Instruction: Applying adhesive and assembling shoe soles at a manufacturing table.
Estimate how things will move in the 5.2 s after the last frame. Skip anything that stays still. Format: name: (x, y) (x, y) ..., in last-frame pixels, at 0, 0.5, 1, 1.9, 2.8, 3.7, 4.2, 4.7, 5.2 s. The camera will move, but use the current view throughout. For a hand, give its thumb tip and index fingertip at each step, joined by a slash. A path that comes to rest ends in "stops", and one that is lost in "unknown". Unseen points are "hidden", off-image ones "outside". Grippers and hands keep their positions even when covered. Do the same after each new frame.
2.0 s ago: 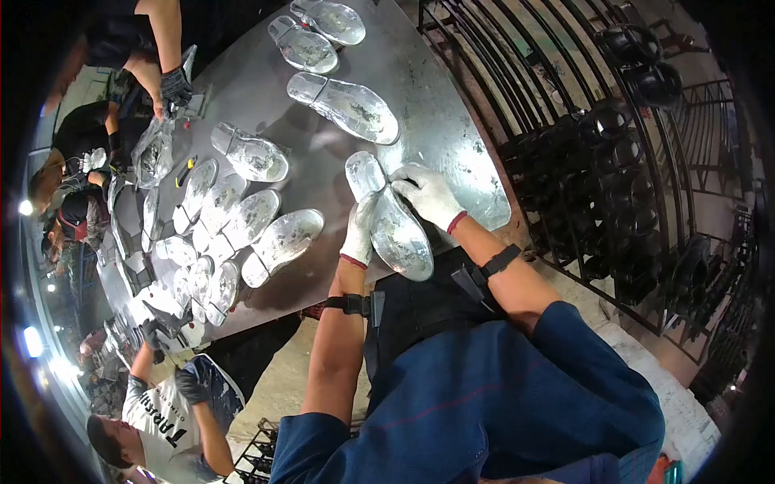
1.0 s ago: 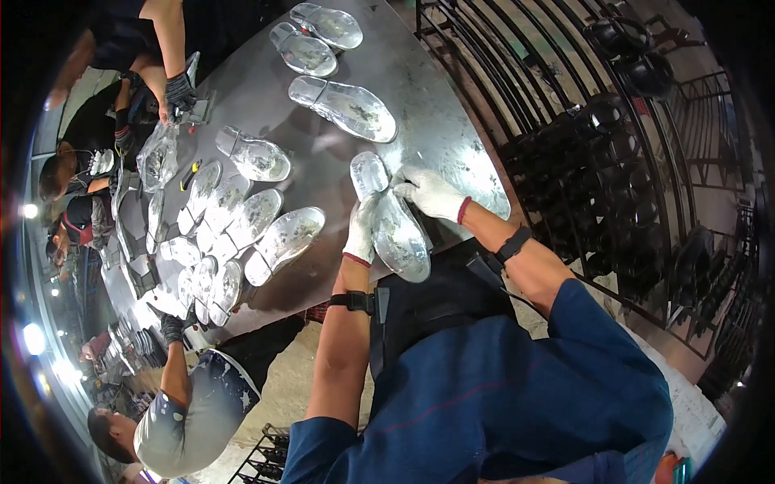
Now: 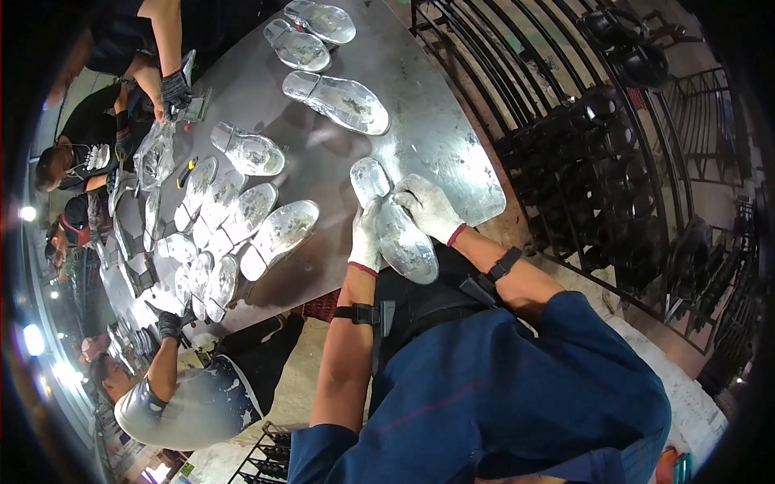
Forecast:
thin silvery film strip: hidden hidden (401, 203) (411, 230) (479, 306) (160, 215) (105, 192) hidden hidden
left hand: (373, 200)/(379, 192) (380, 199)/(369, 192) (382, 200)/(372, 199) (382, 200)/(370, 200) (378, 204)/(367, 200) (246, 245)/(231, 214) (122, 194)/(112, 196) (373, 258)/(373, 242) (398, 230)/(385, 221)
right hand: (397, 197)/(398, 193) (400, 207)/(398, 205) (410, 206)/(406, 189) (417, 236)/(426, 227) (508, 323)/(515, 317) (399, 203)/(399, 194) (390, 226)/(393, 177) (389, 212)/(390, 161) (394, 204)/(392, 165)

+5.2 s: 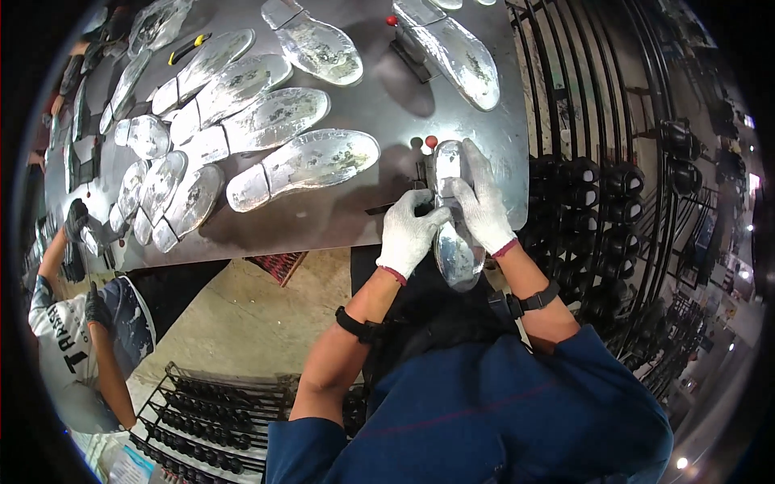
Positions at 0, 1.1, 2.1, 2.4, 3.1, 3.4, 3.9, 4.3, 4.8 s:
flat black metal blade: (379, 211) (397, 207) (378, 239) (408, 225) (469, 207) stops
left hand: (447, 212)/(426, 195) (392, 216)/(391, 208) (363, 243)/(370, 246) (386, 232)/(400, 237) (426, 212)/(431, 208) (433, 215)/(433, 209) stops
right hand: (456, 183)/(469, 143) (443, 227)/(486, 165) (463, 213)/(475, 180) (444, 249)/(449, 238) (470, 205)/(468, 215) (468, 203)/(470, 207) (463, 212)/(468, 200) (469, 205)/(471, 208) (468, 202)/(467, 208)

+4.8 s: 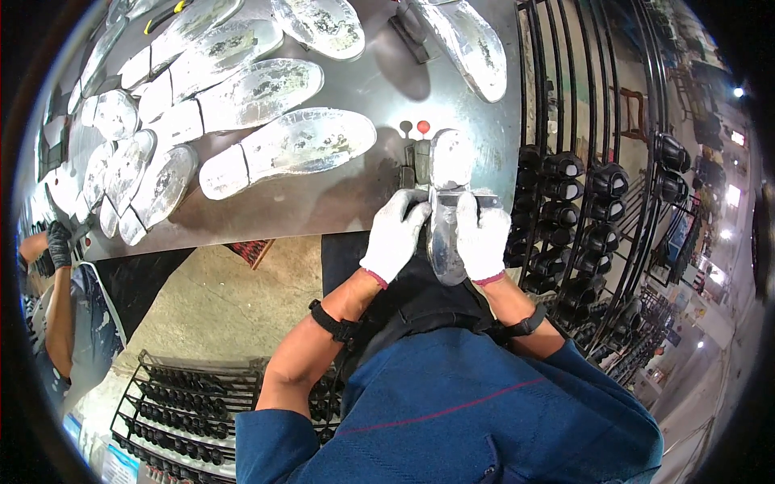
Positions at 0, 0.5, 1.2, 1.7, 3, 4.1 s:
flat black metal blade: (469, 200) (464, 197) (468, 191) hidden (439, 191) (435, 126)
left hand: (425, 206)/(423, 198) (425, 207)/(422, 199) (426, 208)/(424, 197) (425, 211)/(424, 199) (421, 210)/(414, 186) (416, 193)/(412, 187)
right hand: (464, 195)/(462, 200) (453, 204)/(456, 192) (454, 204)/(453, 187) (446, 211)/(442, 200) (450, 200)/(444, 194) (423, 126)/(425, 128)

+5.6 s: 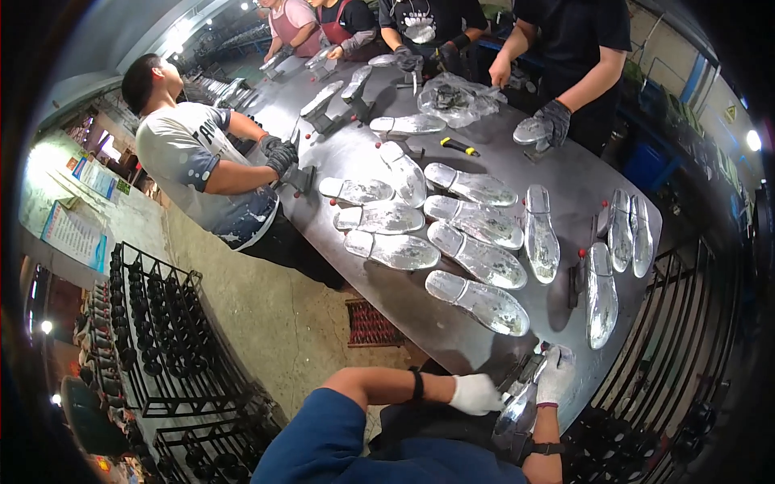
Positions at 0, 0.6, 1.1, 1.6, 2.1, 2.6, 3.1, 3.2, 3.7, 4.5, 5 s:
left hand: (489, 406)/(489, 402) (509, 376)/(510, 374) (509, 386)/(515, 382) (508, 380)/(512, 368) (529, 392)/(526, 377) (548, 379)/(536, 378) (536, 358)/(524, 363) (524, 360)/(514, 363) (499, 388)/(494, 388) (545, 376)/(530, 377) (508, 395)/(505, 394)
right hand: (554, 346)/(552, 345) (545, 373)/(543, 379) (539, 378)/(538, 385) (528, 376)/(532, 379) (540, 376)/(539, 384) (546, 377)/(534, 370) (523, 374)/(521, 367) (519, 376)/(521, 375) (529, 383)/(530, 395) (519, 382)/(525, 379) (521, 386)/(524, 386)

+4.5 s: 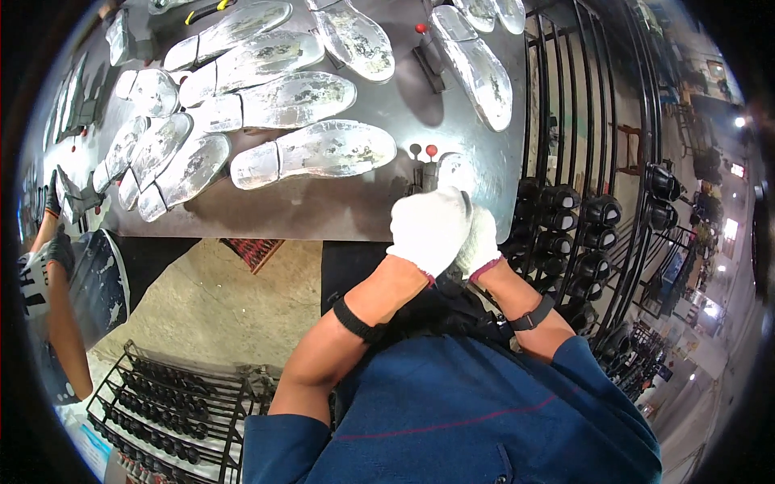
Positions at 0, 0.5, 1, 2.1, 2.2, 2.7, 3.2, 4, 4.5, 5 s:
flat black metal blade: hidden hidden (463, 205) (447, 209) (447, 210) (438, 210) (446, 213) (456, 171) (462, 144) (448, 152)
left hand: (463, 204)/(444, 212) (431, 243)/(428, 243) (454, 239)/(463, 267) (426, 236)/(432, 230) (428, 233)/(430, 229) (426, 230)/(421, 231) (433, 238)/(424, 236) (431, 230)/(428, 229) (438, 197)/(431, 207) (442, 199)/(436, 214)
right hand: (435, 218)/(440, 209) (440, 223)/(444, 221) (456, 219)/(450, 222) (456, 222)/(459, 218) (457, 224)/(461, 219) (457, 218)/(462, 215) (456, 231)/(461, 226) (459, 214)/(456, 214) (467, 160)/(467, 156) (452, 161)/(446, 156)

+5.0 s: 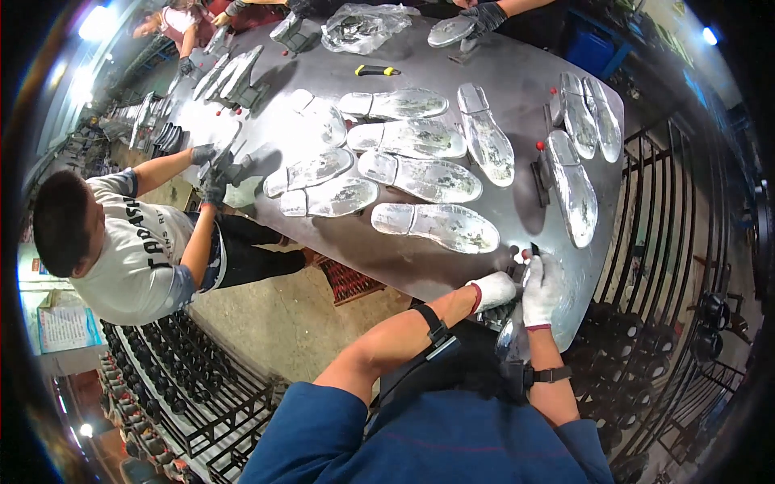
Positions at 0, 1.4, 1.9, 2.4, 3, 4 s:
thin silvery film strip: hidden (511, 296) (503, 312) (480, 349) (466, 371) hidden
left hand: (521, 290)/(513, 302) (505, 303)/(501, 296) (484, 327)/(481, 322) (455, 371)/(449, 366) (439, 395)/(438, 390) (342, 215)/(329, 223)

